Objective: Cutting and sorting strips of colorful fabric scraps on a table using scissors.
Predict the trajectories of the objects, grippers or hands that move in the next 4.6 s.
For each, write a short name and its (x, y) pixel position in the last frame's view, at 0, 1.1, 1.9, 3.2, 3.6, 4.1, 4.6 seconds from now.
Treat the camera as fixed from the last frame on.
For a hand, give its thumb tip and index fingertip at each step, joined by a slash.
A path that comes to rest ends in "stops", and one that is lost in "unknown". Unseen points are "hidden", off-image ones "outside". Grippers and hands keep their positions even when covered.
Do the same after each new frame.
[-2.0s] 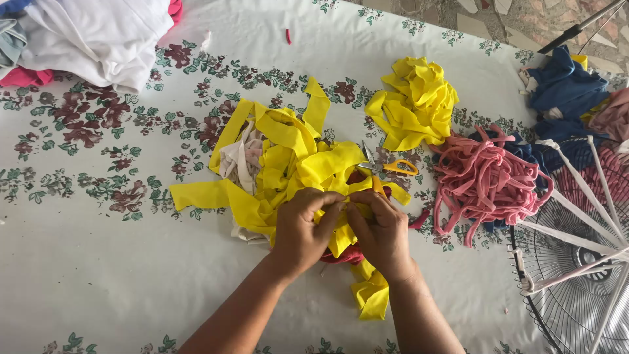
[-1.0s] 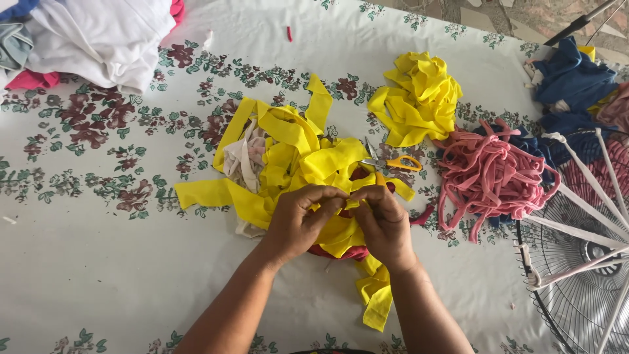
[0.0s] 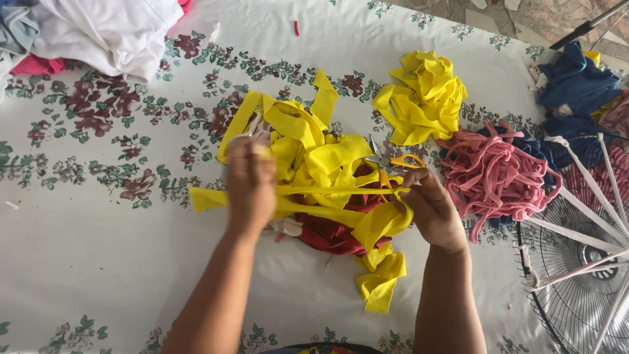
long yellow fabric strip: (334, 191) (370, 182) (373, 185) (371, 187) (362, 187) stops
left hand: (251, 145)/(264, 147) (351, 184)/(357, 180) (366, 197)/(371, 190) (370, 191)/(370, 193) (363, 199)/(358, 198) (344, 187)/(347, 193) (353, 193)/(353, 184)
right hand: (406, 192)/(405, 185) (389, 188)/(379, 185) (384, 196)/(378, 184) (387, 187)/(382, 190) (368, 188)/(368, 192) (371, 192)/(370, 193) (374, 190)/(368, 192)

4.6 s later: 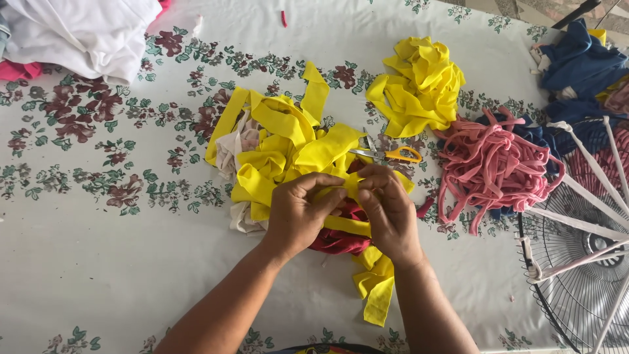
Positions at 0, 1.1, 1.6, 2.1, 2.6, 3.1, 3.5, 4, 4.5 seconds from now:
long yellow fabric strip: (351, 185) (350, 192) (346, 191) (351, 189) (349, 198) (352, 197) (351, 199) (355, 198) (359, 185)
left hand: (343, 194)/(343, 185) (343, 196)/(342, 195) (335, 189)/(330, 194) (347, 196)/(342, 189) (338, 208)/(344, 200) (335, 202)/(345, 204) (339, 203)/(342, 181) (334, 201)/(337, 192) (317, 187)/(317, 176)
right hand: (364, 191)/(359, 193) (351, 191)/(361, 182) (355, 195)/(356, 194) (358, 200)/(356, 204) (351, 200)/(355, 206) (365, 197)/(360, 202) (366, 197)/(366, 190) (382, 204)/(376, 198) (415, 183)/(411, 183)

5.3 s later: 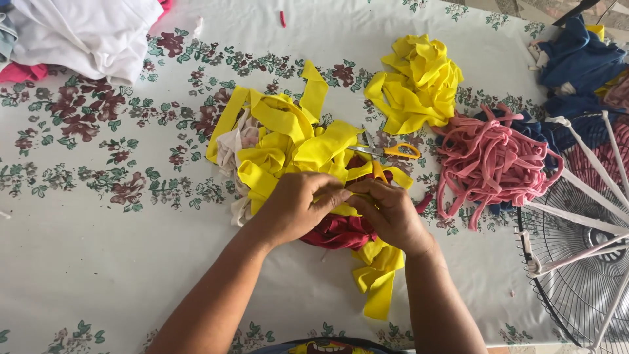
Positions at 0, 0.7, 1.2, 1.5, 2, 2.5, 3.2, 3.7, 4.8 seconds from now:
long yellow fabric strip: (347, 202) (352, 189) (348, 191) (347, 164) (334, 176) (343, 185) (363, 163) (346, 174) (335, 163)
short yellow fabric strip: hidden hidden hidden hidden hidden (346, 139) (365, 130) (367, 140) (402, 58)
left hand: (346, 194)/(343, 190) (329, 181)/(327, 197) (361, 191)/(357, 170) (304, 137)/(321, 150) (287, 119)/(299, 145) (346, 166)/(337, 130) (362, 152)/(349, 165) (353, 154)/(327, 145) (313, 183)/(312, 181)
right hand: (352, 204)/(347, 195) (378, 191)/(374, 195) (360, 196)/(353, 201) (395, 169)/(397, 199) (377, 165)/(381, 159) (402, 154)/(393, 141) (383, 151)/(384, 131) (358, 148)/(359, 134) (346, 133)/(353, 134)

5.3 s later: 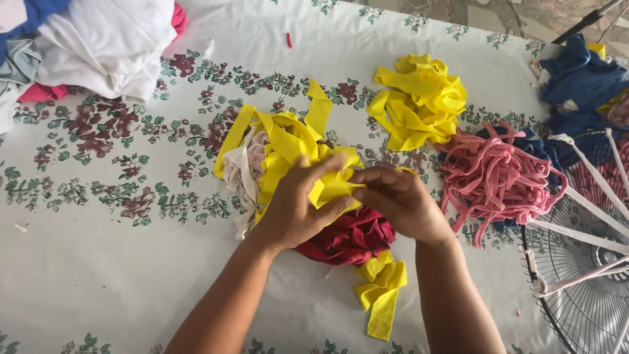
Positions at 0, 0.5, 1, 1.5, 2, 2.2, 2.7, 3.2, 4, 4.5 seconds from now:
orange-handled scissors: (403, 171) (403, 171) (403, 171) (403, 171) (403, 171) (403, 171) (403, 171) (403, 171) (385, 176) (391, 184)
long yellow fabric strip: (342, 185) (345, 196) (353, 196) (351, 208) (363, 210) (361, 208) (356, 208) (358, 205) (349, 212) (344, 220)
left hand: (351, 202)/(343, 158) (342, 190)/(341, 191) (358, 209)/(354, 203) (356, 218)/(351, 218) (357, 223)/(346, 220) (351, 219)/(347, 215) (358, 223)/(360, 196) (356, 213)/(354, 211) (346, 214)/(349, 209) (345, 218)/(350, 213)
right hand: (361, 194)/(355, 187) (359, 201)/(360, 190) (364, 207)/(355, 203) (365, 209)/(344, 203) (375, 216)/(373, 212) (373, 216)/(375, 211) (369, 215)/(374, 204) (369, 207)/(376, 186) (397, 198)/(393, 164) (403, 200)/(405, 179)

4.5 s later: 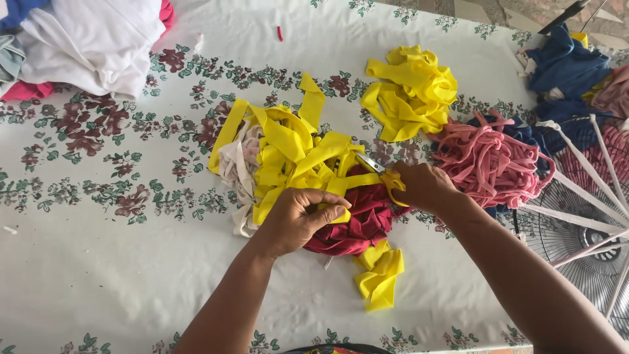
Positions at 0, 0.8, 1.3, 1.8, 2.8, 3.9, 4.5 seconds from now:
orange-handled scissors: (385, 177) (410, 206) (406, 207) (399, 211) (395, 216) (383, 174) (381, 179)
long yellow fabric strip: (339, 213) (336, 200) (337, 206) (341, 215) (341, 221) (341, 211) (344, 199)
left hand: (340, 211)/(344, 206) (332, 198)/(338, 192) (339, 214)/(346, 202) (341, 226)/(351, 204) (343, 234)/(355, 206) (343, 222)/(354, 193) (340, 212)/(346, 181)
right hand: (396, 193)/(397, 172) (435, 237)/(403, 203) (430, 237)/(397, 205) (424, 239)/(391, 210) (421, 229)/(391, 212) (361, 201)/(364, 177) (358, 208)/(366, 181)

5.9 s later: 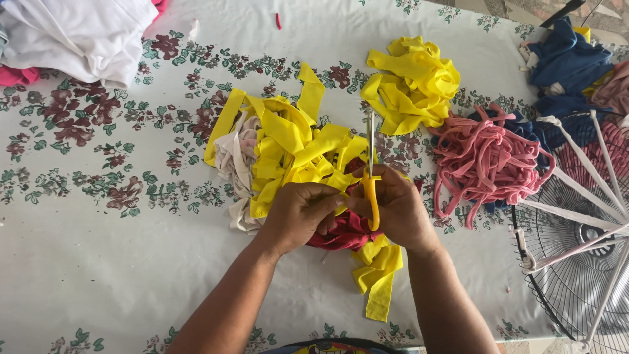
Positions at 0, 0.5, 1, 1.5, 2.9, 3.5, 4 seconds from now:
orange-handled scissors: (371, 177) (376, 196) (407, 205) (400, 208) (390, 216) (389, 218) (394, 210)
long yellow fabric strip: (343, 202) (343, 199) (344, 205) (341, 210) (346, 213) (347, 215) (344, 210)
left hand: (341, 202)/(345, 202) (335, 201)/(341, 196) (335, 220)/(340, 173) (333, 224)/(339, 170) (341, 232)/(347, 177) (340, 230)/(346, 176) (337, 222)/(338, 168)
right hand: (352, 207)/(356, 178) (368, 227)/(359, 190) (434, 242)/(398, 206) (426, 240)/(390, 205) (409, 254)/(381, 214) (406, 251)/(379, 217) (407, 241)/(387, 208)

